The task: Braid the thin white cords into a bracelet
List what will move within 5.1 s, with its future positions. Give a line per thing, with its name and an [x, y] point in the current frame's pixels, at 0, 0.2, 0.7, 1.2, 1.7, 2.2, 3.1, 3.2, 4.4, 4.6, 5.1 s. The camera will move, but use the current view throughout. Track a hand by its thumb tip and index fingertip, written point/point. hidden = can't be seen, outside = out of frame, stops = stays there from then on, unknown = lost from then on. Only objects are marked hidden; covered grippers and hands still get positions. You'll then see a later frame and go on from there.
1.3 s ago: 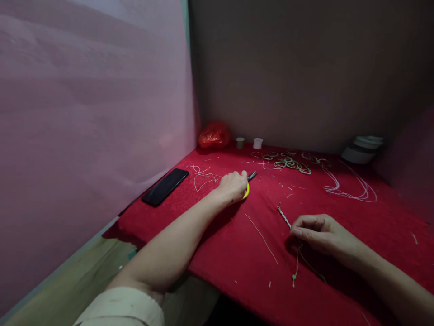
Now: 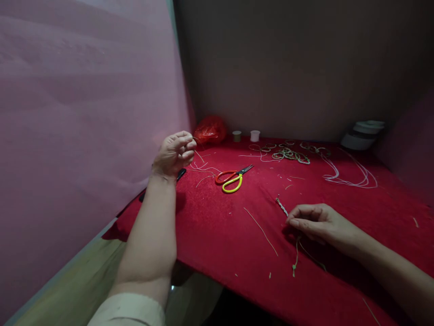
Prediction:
braided cord bracelet: [285, 212] [286, 213] [284, 210] [287, 213] [286, 212] [290, 214] [293, 214] stops
thin pale cord: [199, 156] [216, 167] [269, 200] [265, 220] [265, 220] [265, 220] [294, 191] [297, 190] [289, 207] [292, 201] [269, 193]
thin pale cord: hidden hidden [208, 171] [214, 171] [213, 146] [222, 147] [250, 194] stops
left hand: [193, 140]/[186, 142] [220, 149]/[216, 152] [251, 191]/[252, 194] [211, 172]/[208, 173] [209, 146]/[207, 148] [217, 149]/[214, 150] [288, 217]/[278, 228] [301, 215]/[302, 243] [283, 208]/[275, 215] [278, 209]/[269, 216] [256, 181]/[255, 186]
right hand: [286, 221]/[290, 229] [288, 215]/[286, 213] [288, 214]/[290, 225] [289, 212]/[293, 222] [291, 211]/[293, 219] [291, 207]/[296, 218] [305, 197]/[299, 200] [306, 198]/[301, 200] [313, 198]/[307, 199] [324, 191]/[318, 188] [308, 200]/[306, 204]

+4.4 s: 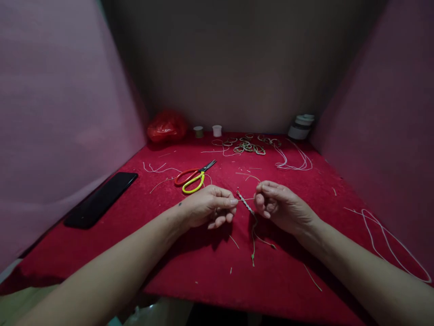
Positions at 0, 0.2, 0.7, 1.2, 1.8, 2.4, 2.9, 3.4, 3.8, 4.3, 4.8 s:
thin pale cord: [247, 200] [249, 194] [229, 189] [236, 209] [240, 216] [242, 193] [254, 208] [247, 200] [248, 199] [242, 200] [237, 202]
left hand: [239, 202]/[233, 212] [235, 205]/[228, 213] [216, 179]/[215, 184] [224, 186]/[221, 193] [238, 202]/[242, 198] [246, 205]/[246, 214] [252, 206]/[250, 229] [250, 205]/[248, 237] [245, 208]/[244, 212] [254, 218]/[252, 239] [220, 183]/[220, 189]
right hand: [262, 189]/[259, 191] [271, 181]/[267, 178] [259, 192]/[258, 196] [249, 203]/[252, 207] [249, 202]/[247, 205] [255, 200]/[253, 204] [258, 204]/[256, 208] [262, 208]/[260, 214] [251, 232]/[248, 243] [263, 207]/[262, 213] [258, 199]/[258, 203]

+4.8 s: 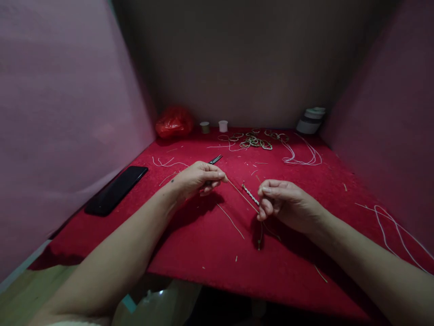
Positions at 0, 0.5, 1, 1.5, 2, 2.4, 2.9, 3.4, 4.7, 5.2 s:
thin pale cord: [242, 195] [240, 221] [252, 198] [252, 196] [250, 203] [255, 204] [251, 201] [250, 199] [248, 193] [250, 194]
left hand: [225, 176]/[226, 182] [243, 186]/[242, 196] [253, 209]/[253, 197] [253, 200]/[254, 192] [254, 200]/[257, 204] [261, 204]/[252, 202] [254, 195]/[248, 201] [248, 189]/[243, 195] [244, 184]/[242, 189] [251, 193]/[245, 195]
right hand: [263, 191]/[263, 195] [249, 205]/[249, 211] [254, 198]/[251, 201] [255, 197]/[253, 197] [255, 207]/[251, 213] [249, 212]/[255, 220] [253, 207]/[249, 210] [254, 201]/[245, 206] [254, 199]/[250, 193] [253, 198]/[253, 193]

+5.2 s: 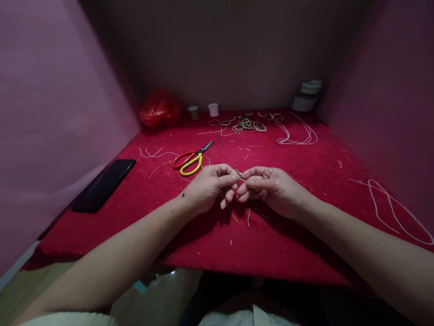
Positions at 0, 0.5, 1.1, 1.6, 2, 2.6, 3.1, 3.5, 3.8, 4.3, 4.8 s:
thin pale cord: [242, 178] [244, 160] [242, 163] [243, 162] [244, 162] [245, 161] [248, 160] [251, 161] [252, 160] [251, 161] [245, 162]
thin pale cord: [207, 160] [207, 160] [207, 160] [207, 160] [207, 160] [212, 151] [228, 154] [235, 154] [233, 162] [236, 168] [245, 175]
left hand: [243, 178]/[237, 180] [246, 183]/[240, 185] [195, 160]/[202, 158] [199, 158]/[200, 162] [197, 153]/[201, 151] [206, 152]/[206, 155] [224, 163]/[223, 167] [224, 167]/[225, 172] [227, 171]/[227, 175] [233, 175]/[231, 179] [242, 184]/[243, 185]
right hand: [245, 183]/[245, 178] [241, 186]/[244, 191] [247, 180]/[250, 183] [248, 179]/[250, 183] [249, 180]/[250, 183] [250, 177]/[251, 180] [252, 174]/[250, 174] [253, 171]/[253, 172] [254, 171]/[254, 171] [252, 173]/[252, 173] [249, 177]/[251, 177]

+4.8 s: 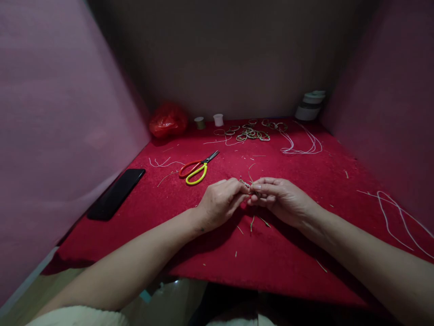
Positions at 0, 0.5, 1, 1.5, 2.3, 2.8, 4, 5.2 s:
thin pale cord: [250, 173] [267, 169] [263, 172] [261, 174] hidden hidden hidden hidden
thin pale cord: [249, 189] [237, 175] [232, 172] [239, 190] [249, 179] [251, 186] [247, 186] [239, 189]
left hand: [246, 194]/[247, 196] [218, 171]/[218, 175] [209, 153]/[208, 155] [223, 165]/[219, 168] [251, 186]/[251, 178] [252, 185]/[252, 182] [251, 183]/[248, 184] [246, 174]/[242, 175]
right hand: [254, 188]/[255, 188] [256, 178]/[261, 182] [253, 184]/[260, 190] [255, 186]/[257, 192] [251, 196]/[251, 205] [250, 199]/[246, 204] [251, 196]/[248, 201] [247, 207]/[239, 206]

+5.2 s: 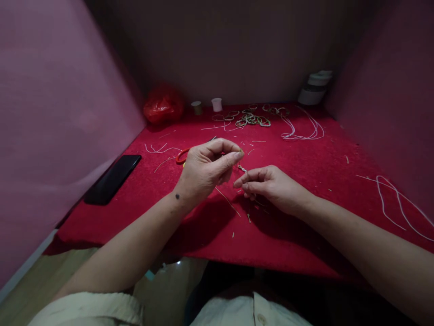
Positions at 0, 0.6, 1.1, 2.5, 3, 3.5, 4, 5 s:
thin pale cord: [237, 172] [231, 165] [230, 165] [244, 174] [234, 153] [245, 174] [248, 172] [242, 175]
left hand: [244, 155]/[240, 156] [231, 145]/[226, 148] [225, 143]/[222, 145] [241, 163]/[234, 171] [242, 161]/[243, 165] [239, 171]/[245, 174] [242, 171]/[242, 177] [236, 171]/[241, 173]
right hand: [245, 191]/[236, 189] [239, 190]/[236, 192] [239, 187]/[237, 188] [236, 175]/[238, 179] [238, 178]/[241, 183] stops

